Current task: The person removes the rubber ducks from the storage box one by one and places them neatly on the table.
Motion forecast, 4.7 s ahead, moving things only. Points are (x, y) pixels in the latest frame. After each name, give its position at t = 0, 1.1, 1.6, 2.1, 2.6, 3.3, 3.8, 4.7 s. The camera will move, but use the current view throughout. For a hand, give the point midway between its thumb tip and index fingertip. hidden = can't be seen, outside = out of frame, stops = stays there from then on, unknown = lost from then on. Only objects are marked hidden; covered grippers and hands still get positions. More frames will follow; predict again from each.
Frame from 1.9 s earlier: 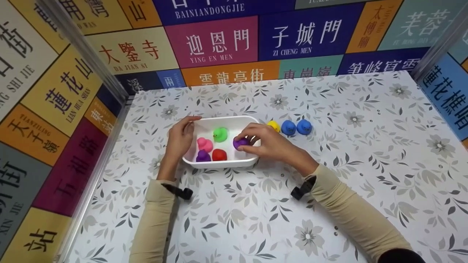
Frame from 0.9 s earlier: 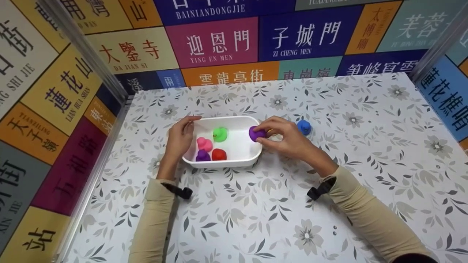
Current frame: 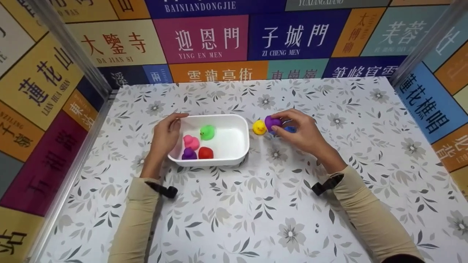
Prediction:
purple rubber duck: (273, 123) (301, 118) (308, 117) (307, 124) (306, 128) stops
right hand: (277, 121) (304, 115) (309, 115) (308, 122) (307, 124) (307, 124) (307, 123) (302, 114)

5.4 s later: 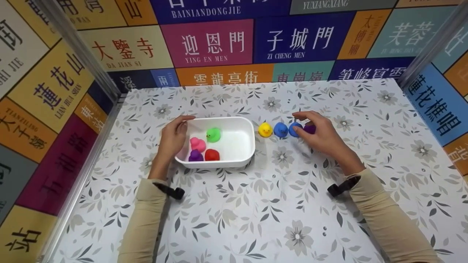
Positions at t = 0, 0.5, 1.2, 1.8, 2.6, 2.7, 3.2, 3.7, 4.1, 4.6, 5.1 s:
right hand: (298, 118) (289, 120) (274, 123) (253, 127) (232, 136) (230, 137) (221, 141) (215, 146) (212, 151) (210, 154) (212, 155)

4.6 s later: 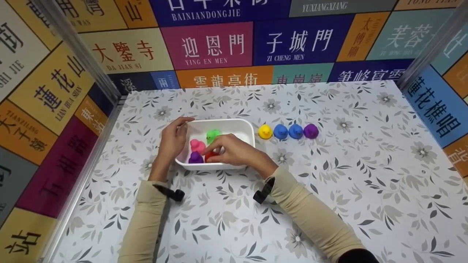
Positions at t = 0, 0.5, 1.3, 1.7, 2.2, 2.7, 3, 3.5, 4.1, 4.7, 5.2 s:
red rubber duck: (211, 156) (211, 156) (210, 156) (210, 150) (212, 140) (221, 140) (229, 139) (243, 138) (258, 136) (262, 140) (265, 146)
right hand: (210, 156) (212, 157) (212, 152) (212, 148) (215, 141) (224, 140) (233, 139) (247, 137) (262, 137) (264, 140) (269, 144)

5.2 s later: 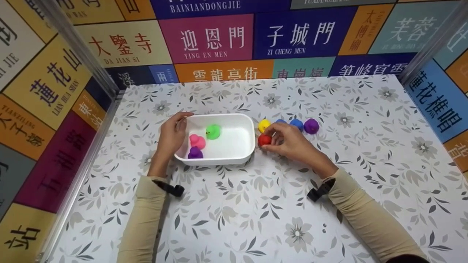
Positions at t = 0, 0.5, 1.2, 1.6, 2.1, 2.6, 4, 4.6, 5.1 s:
right hand: (269, 139) (269, 140) (269, 139) (268, 137) (260, 127) (247, 123) (218, 131) (212, 133) (211, 133)

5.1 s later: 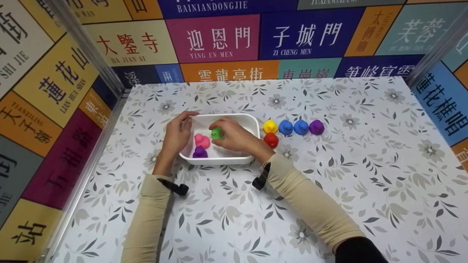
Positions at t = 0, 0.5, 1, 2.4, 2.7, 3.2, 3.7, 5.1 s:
green rubber duck: (217, 133) (218, 133) (220, 131) (240, 128) (246, 126) (253, 128) (261, 128) (282, 133)
right hand: (216, 133) (219, 135) (221, 132) (243, 127) (250, 126) (259, 128) (267, 129) (287, 133)

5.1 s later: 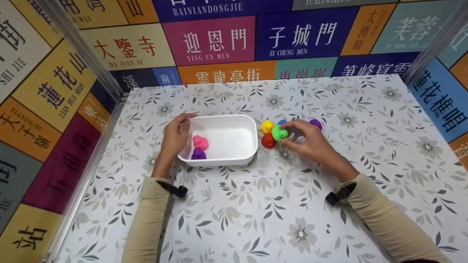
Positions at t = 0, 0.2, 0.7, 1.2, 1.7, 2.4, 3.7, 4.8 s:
right hand: (285, 132) (285, 133) (288, 138) (288, 140) (287, 139) (287, 138) (276, 129) (235, 131)

